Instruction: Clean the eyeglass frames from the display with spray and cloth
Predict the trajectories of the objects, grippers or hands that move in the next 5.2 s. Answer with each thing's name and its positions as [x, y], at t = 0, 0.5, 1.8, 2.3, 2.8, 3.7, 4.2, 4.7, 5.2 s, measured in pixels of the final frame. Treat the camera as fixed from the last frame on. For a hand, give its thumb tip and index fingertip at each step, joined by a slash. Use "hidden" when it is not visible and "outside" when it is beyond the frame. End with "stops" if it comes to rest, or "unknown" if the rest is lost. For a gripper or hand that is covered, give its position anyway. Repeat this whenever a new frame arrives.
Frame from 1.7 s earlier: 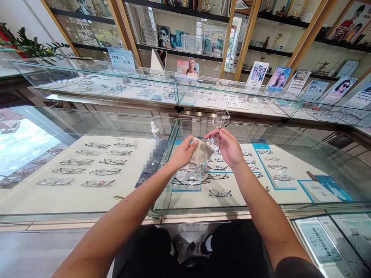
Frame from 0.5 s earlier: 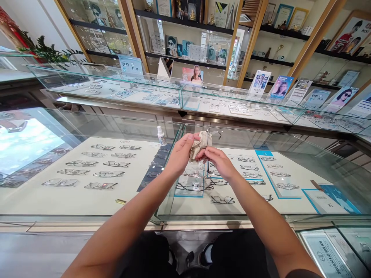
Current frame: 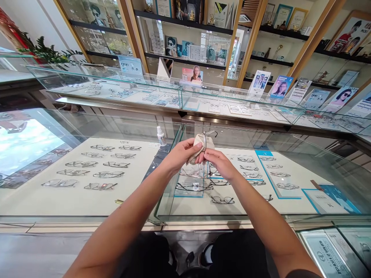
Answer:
thin-rimmed eyeglasses: [205, 148] [204, 150] [203, 151] [201, 151] [201, 151] [215, 140] [209, 143] stops
beige cleaning cloth: [201, 146] [204, 145] [200, 147] [200, 147] [200, 149] [205, 160] [201, 162] [206, 156] [206, 159]
left hand: [205, 143]/[202, 148] [206, 149]/[203, 148] [199, 141]/[201, 146] [197, 137]/[200, 146] [200, 138]/[201, 146] [209, 148]/[214, 156] [210, 151]/[211, 153] [213, 162]/[214, 153] [208, 148]/[213, 147]
right hand: [203, 154]/[200, 163] [204, 154]/[200, 163] [205, 154]/[200, 161] [201, 156]/[199, 162] [199, 156]/[195, 161] [216, 142]/[209, 143] [209, 147]/[202, 147] [213, 144]/[208, 146] [212, 144]/[208, 147]

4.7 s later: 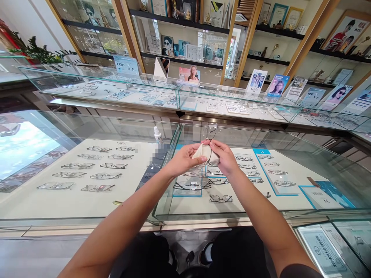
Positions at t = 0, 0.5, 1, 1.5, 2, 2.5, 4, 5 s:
thin-rimmed eyeglasses: [208, 143] [207, 143] [205, 144] [204, 143] [205, 143] [206, 143] [224, 133] [206, 147]
beige cleaning cloth: [203, 155] [203, 158] [202, 158] [201, 162] [202, 161] [203, 158] [163, 149] [148, 169]
left hand: [209, 161]/[211, 152] [205, 147]/[209, 146] [202, 144]/[208, 146] [203, 143]/[207, 147] [206, 147]/[207, 148] [205, 146]/[207, 146] [167, 131]/[159, 144] [206, 155]/[201, 132]
right hand: [209, 143]/[205, 145] [208, 143]/[204, 146] [206, 145]/[202, 144] [205, 146]/[204, 147] [205, 146]/[204, 146] [205, 145]/[205, 147] [226, 135]/[224, 137] [213, 149]/[214, 154]

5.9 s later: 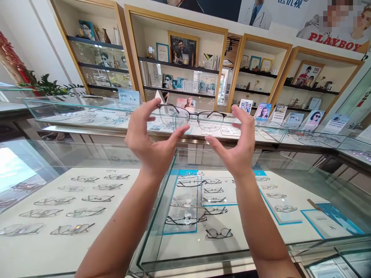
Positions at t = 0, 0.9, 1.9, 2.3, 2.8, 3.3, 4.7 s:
thin-rimmed eyeglasses: [194, 117] [201, 119] [201, 120] stops
left hand: [182, 129]/[158, 101] [186, 130]/[173, 105] [191, 129]/[178, 108] [193, 130]/[179, 107] [193, 129]/[179, 110] [193, 129]/[182, 111] [195, 130]/[181, 112]
right hand: [208, 138]/[233, 104] [213, 132]/[226, 106] [212, 131]/[220, 115] [212, 133]/[218, 119] [211, 132]/[217, 120] [214, 131]/[223, 115] [213, 133]/[219, 122]

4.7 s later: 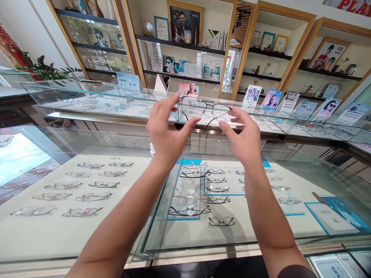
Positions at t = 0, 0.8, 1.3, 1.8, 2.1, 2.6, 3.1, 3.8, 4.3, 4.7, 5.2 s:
thin-rimmed eyeglasses: [206, 107] [207, 108] [207, 107] [204, 106] [205, 106] [204, 106] [204, 107] [204, 108] [207, 120] [208, 125] [209, 129]
left hand: [200, 118]/[183, 94] [196, 116]/[184, 97] [197, 119]/[186, 99] [199, 119]/[176, 94] [200, 121]/[176, 94] [196, 119]/[175, 92] [196, 119]/[179, 93] [197, 121]/[182, 97] [205, 131]/[199, 105] [208, 137]/[208, 110] [207, 139]/[204, 109]
right hand: [220, 122]/[227, 108] [220, 121]/[232, 107] [221, 121]/[233, 103] [218, 121]/[229, 101] [230, 115]/[233, 100] [237, 111]/[233, 107] [236, 111]/[231, 110] [236, 110]/[228, 108] [223, 123]/[222, 124] [216, 133]/[216, 135] [211, 136]/[211, 138]

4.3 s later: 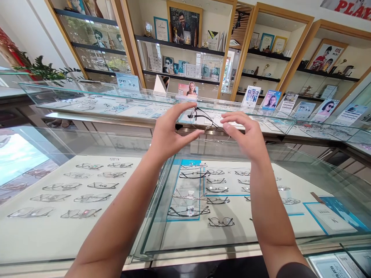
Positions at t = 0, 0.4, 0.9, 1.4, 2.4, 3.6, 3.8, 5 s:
thin-rimmed eyeglasses: [206, 121] [207, 125] [208, 130] [207, 130] [198, 159] [194, 186] stops
black-framed eyeglasses: [194, 175] [194, 175] [194, 175] [194, 175] [194, 175] [198, 174] [198, 174] [202, 161]
left hand: [204, 132]/[198, 106] [207, 138]/[207, 112] [206, 140]/[203, 110] [205, 140]/[203, 108] [193, 161]/[190, 163] [196, 172]/[195, 171] [196, 172]/[195, 174] [202, 165]/[200, 164]
right hand: [222, 124]/[221, 125] [216, 134]/[215, 136] [210, 137]/[211, 139] [208, 136]/[208, 135] [227, 144]/[241, 161] [221, 149]/[233, 165] [220, 149]/[232, 165] [203, 166]/[207, 167]

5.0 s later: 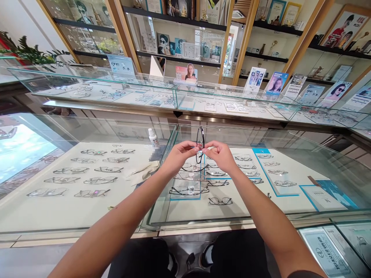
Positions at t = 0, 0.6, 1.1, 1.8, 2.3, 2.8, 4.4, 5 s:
black-framed eyeglasses: [200, 145] [197, 143] [198, 143] [201, 146] [181, 131] [197, 142] [228, 132] [204, 145]
small white spray bottle: [153, 138] [153, 138] [153, 138] [153, 138] [153, 138] [153, 138] [154, 135] [175, 145]
left hand: [200, 149]/[198, 148] [196, 145]/[195, 145] [197, 147]/[196, 146] [200, 149]/[199, 149] [182, 134]/[179, 135] [197, 147]/[195, 146] [164, 138]/[158, 134] [167, 126]/[180, 150]
right hand: [201, 149]/[205, 151] [218, 139]/[218, 141] [216, 141]/[217, 141] [213, 147]/[213, 130] [212, 144]/[213, 139] [200, 153]/[200, 141] [227, 134]/[219, 135] [204, 149]/[195, 154]

